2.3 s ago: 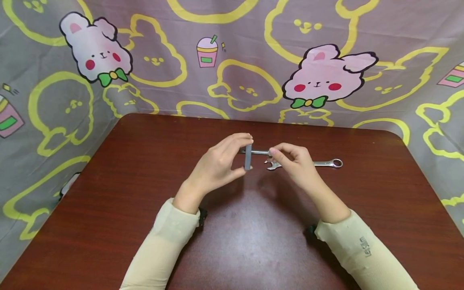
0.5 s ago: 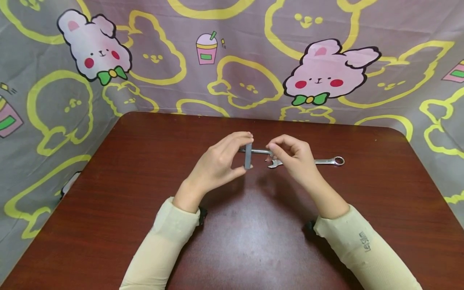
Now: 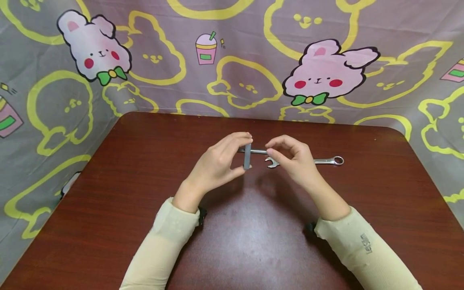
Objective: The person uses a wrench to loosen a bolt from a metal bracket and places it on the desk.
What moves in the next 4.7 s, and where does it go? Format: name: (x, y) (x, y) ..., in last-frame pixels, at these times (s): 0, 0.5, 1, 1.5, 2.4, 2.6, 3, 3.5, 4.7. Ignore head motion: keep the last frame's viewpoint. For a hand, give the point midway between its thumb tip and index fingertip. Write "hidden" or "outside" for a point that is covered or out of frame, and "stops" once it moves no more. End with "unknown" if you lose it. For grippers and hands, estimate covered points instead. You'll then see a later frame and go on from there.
gray metal bracket: (247, 156) (247, 154) (246, 153) (245, 153) (246, 155) (244, 157) (245, 163) (245, 169) (245, 175)
silver hex bolt: (258, 151) (259, 149) (258, 148) (257, 148) (258, 149) (258, 151) (258, 157) (257, 164) (257, 171)
left hand: (248, 153) (249, 151) (247, 150) (246, 150) (247, 151) (245, 153) (246, 158) (246, 166) (245, 173)
right hand: (267, 149) (267, 152) (273, 148) (270, 151) (270, 148) (269, 152) (269, 157) (269, 168) (268, 175)

